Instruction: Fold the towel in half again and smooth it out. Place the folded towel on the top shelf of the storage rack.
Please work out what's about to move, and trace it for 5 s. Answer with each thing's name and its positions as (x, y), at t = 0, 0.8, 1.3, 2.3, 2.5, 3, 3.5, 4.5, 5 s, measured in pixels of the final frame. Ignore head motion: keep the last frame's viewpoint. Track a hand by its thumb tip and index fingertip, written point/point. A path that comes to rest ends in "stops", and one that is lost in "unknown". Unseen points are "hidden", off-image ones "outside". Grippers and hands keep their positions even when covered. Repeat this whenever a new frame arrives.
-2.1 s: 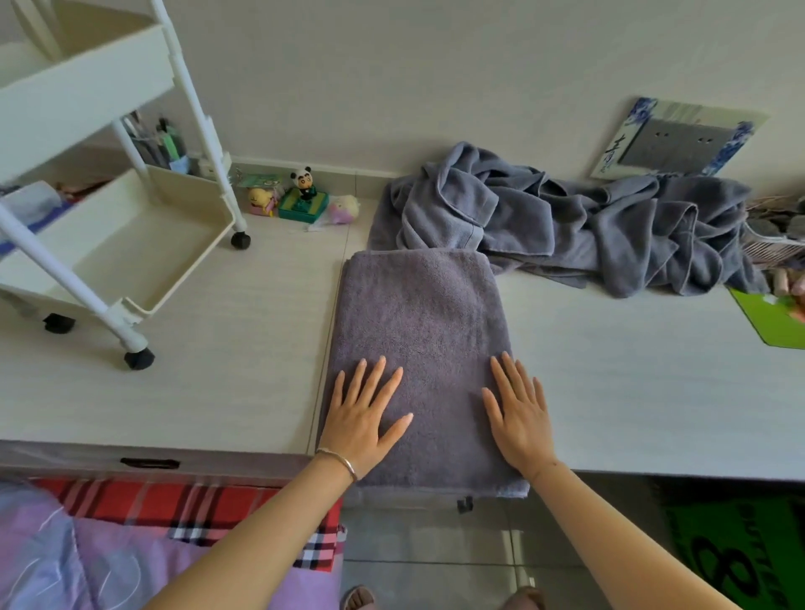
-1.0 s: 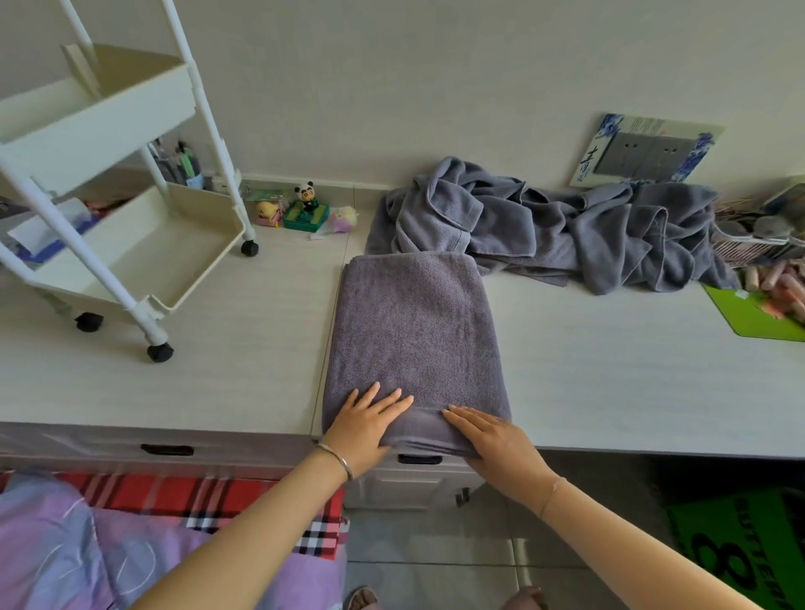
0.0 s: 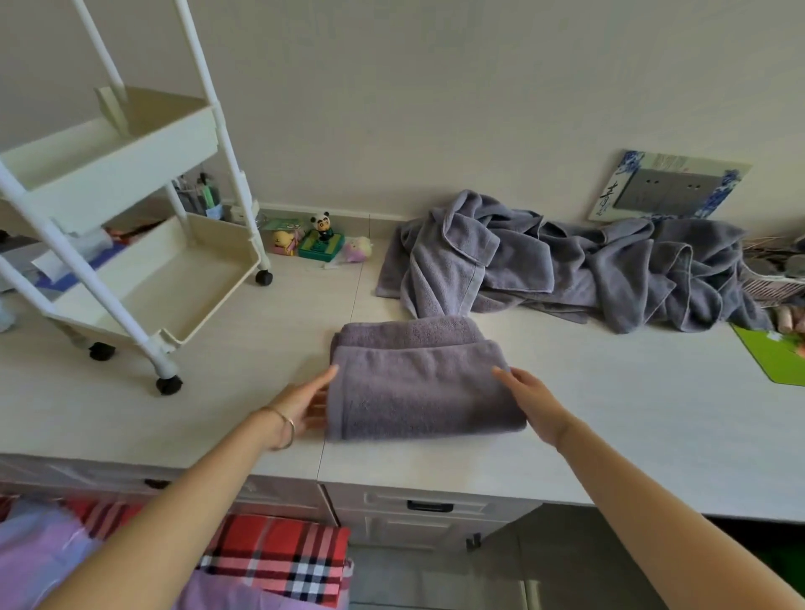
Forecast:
gray-purple towel: (424, 384) (421, 389) (416, 394) (418, 397) (401, 368) (307, 24) outside outside outside
left hand: (348, 365)/(341, 392) (348, 383)/(342, 368) (398, 392)/(392, 369) (361, 393)/(338, 405) (344, 351)/(341, 355) (180, 10)/(200, 26) outside outside outside
right hand: (491, 368)/(489, 375) (499, 378)/(504, 389) (419, 386)/(419, 360) (470, 384)/(478, 397) (468, 335)/(458, 349) outside/(411, 48) outside outside outside

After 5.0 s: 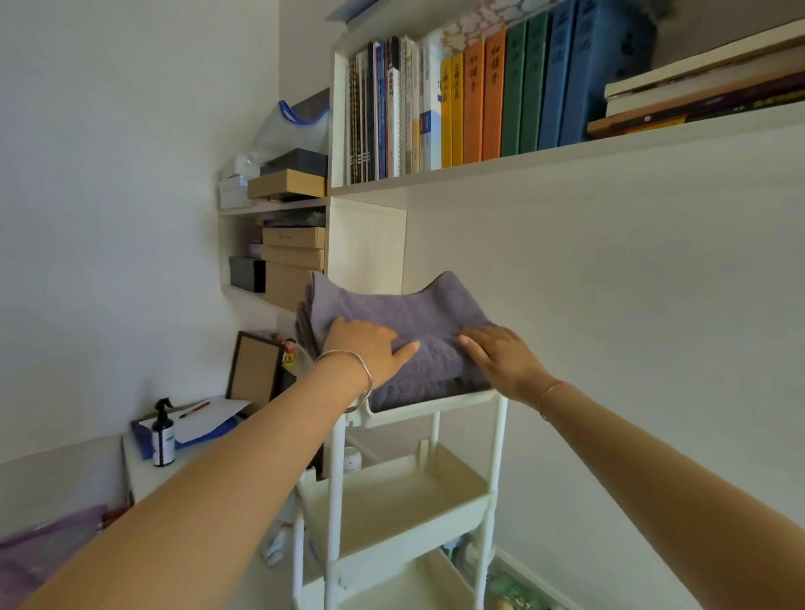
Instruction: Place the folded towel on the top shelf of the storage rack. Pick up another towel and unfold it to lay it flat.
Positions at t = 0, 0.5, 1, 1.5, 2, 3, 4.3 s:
gray-purple towel: (405, 327) (385, 335) (385, 335) hidden hidden hidden hidden
left hand: (416, 338)/(392, 342) (596, 479)/(575, 460) outside outside outside outside unknown
right hand: (465, 338)/(456, 340) (719, 499)/(694, 479) outside outside outside unknown

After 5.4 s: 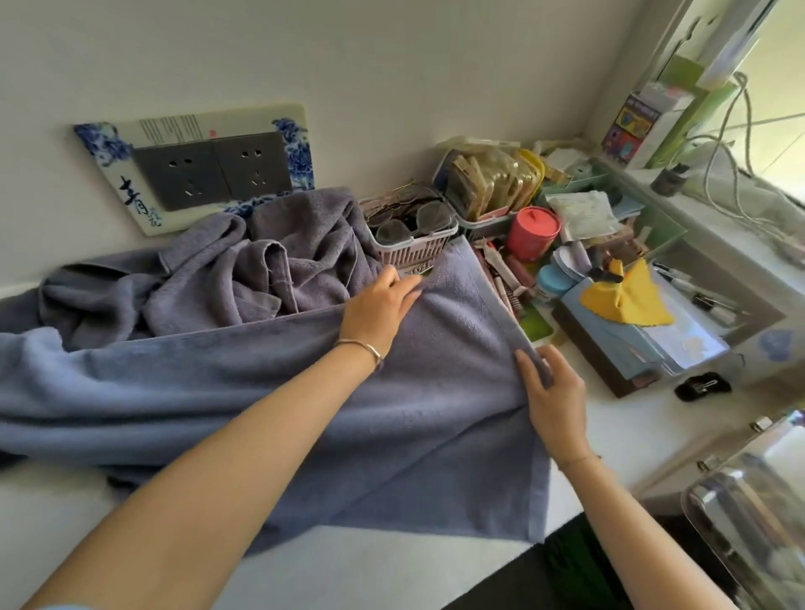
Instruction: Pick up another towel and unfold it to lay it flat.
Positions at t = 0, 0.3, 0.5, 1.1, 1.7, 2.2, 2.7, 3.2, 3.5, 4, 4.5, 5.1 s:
gray-purple towel: (239, 384) (258, 398) (240, 398) (211, 409) (82, 412) (41, 422) outside outside hidden outside outside outside
left hand: (418, 289)/(415, 280) (429, 350)/(429, 318) (410, 356)/(404, 320) outside outside outside outside unknown
right hand: (520, 354)/(527, 374) (516, 358)/(519, 363) (490, 367)/(498, 352) (33, 426)/(63, 400) outside outside outside outside unknown

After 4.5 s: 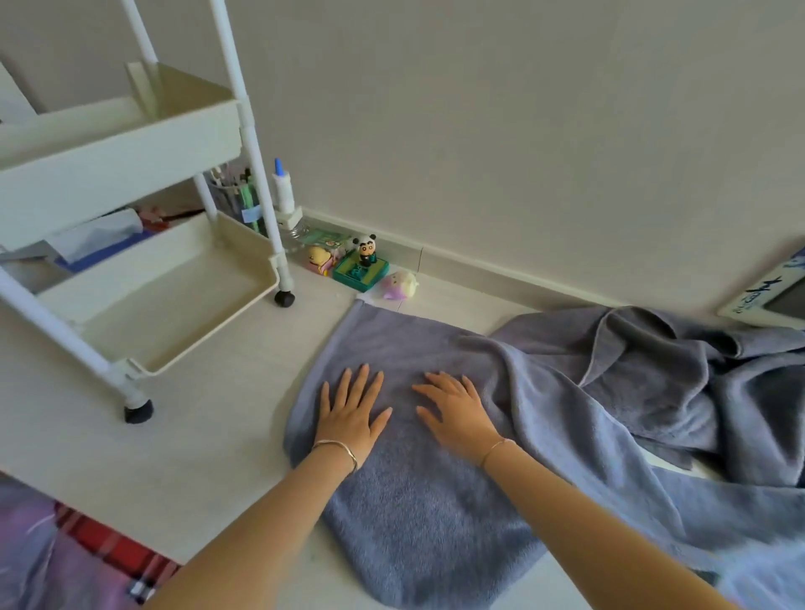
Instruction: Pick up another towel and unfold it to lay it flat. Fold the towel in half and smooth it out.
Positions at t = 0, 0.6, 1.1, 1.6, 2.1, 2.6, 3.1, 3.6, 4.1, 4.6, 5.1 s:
gray-purple towel: (566, 465) (560, 469) (548, 471) (524, 467) (488, 477) (470, 466) (498, 498) (522, 484) (557, 518) (608, 550) (624, 538)
left hand: (386, 407)/(376, 366) (331, 425)/(309, 438) (248, 400)/(244, 381) (329, 431)/(319, 387) (328, 405)/(318, 370) (331, 407)/(322, 376) (423, 462)/(417, 426) outside/(589, 565) outside/(658, 564) (664, 467)/(639, 431) (609, 385)/(592, 388)
right hand: (416, 402)/(414, 380) (388, 438)/(393, 401) (385, 436)/(380, 410) (359, 421)/(356, 385) (401, 333)/(414, 327) (371, 311)/(378, 293) (529, 501)/(535, 462) outside outside outside outside

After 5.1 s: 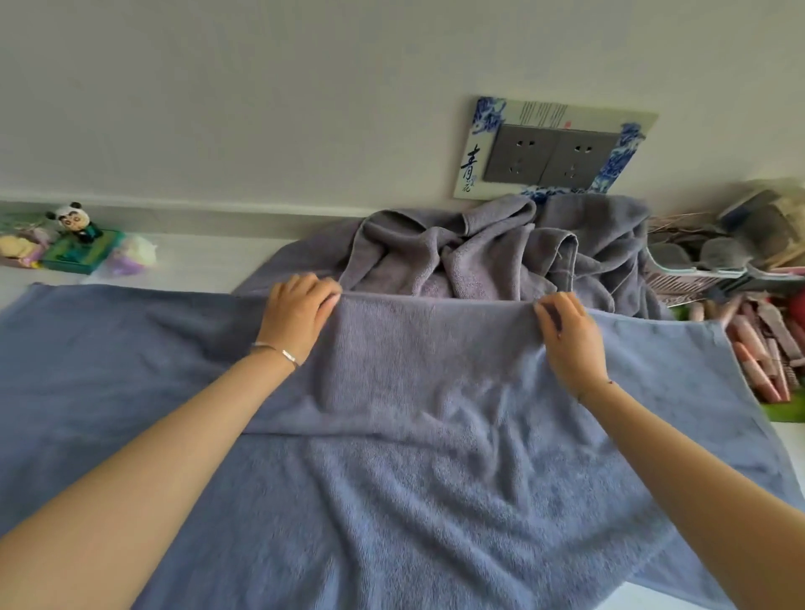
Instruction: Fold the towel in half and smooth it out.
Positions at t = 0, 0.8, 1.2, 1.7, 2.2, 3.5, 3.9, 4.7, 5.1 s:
gray-purple towel: (371, 434) (367, 411) (396, 412) (428, 437) (448, 454) (452, 447) (405, 474) (254, 440) (224, 445)
left hand: (333, 297)/(328, 305) (464, 430)/(460, 388) (600, 513)/(574, 437) (623, 520)/(610, 465) (641, 537)/(610, 467) (640, 490)/(589, 455) (527, 431)/(504, 386) (318, 424)/(320, 436) (296, 407)/(319, 436)
right hand: (540, 306)/(542, 312) (525, 465)/(526, 418) (676, 510)/(706, 473) (793, 502)/(783, 514) outside (747, 419)/(729, 415) (614, 349)/(613, 279) (440, 440)/(454, 420) (342, 516)/(317, 499)

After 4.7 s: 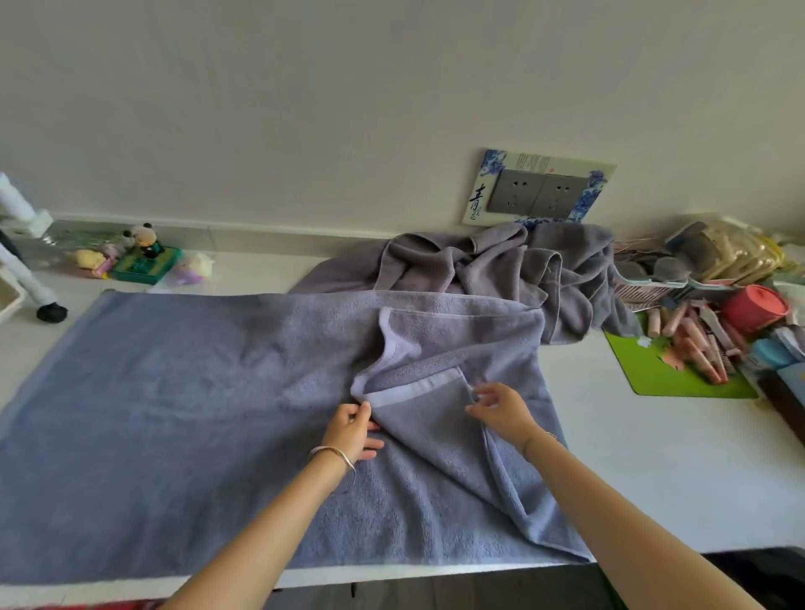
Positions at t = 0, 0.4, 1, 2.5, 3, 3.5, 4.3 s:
gray-purple towel: (314, 415) (294, 417) (305, 408) (219, 421) (241, 444) (255, 434) (215, 404)
left hand: (370, 399)/(369, 411) (353, 384)/(370, 409) (373, 419)/(372, 434) (114, 419)/(116, 384) (158, 438)/(164, 424) (120, 376)/(113, 365) (66, 345)/(68, 351)
right hand: (466, 412)/(474, 398) (408, 454)/(385, 445) (372, 346)/(396, 346) (205, 359)/(222, 333) (259, 404)/(289, 381) (204, 332)/(217, 319) (160, 281)/(173, 271)

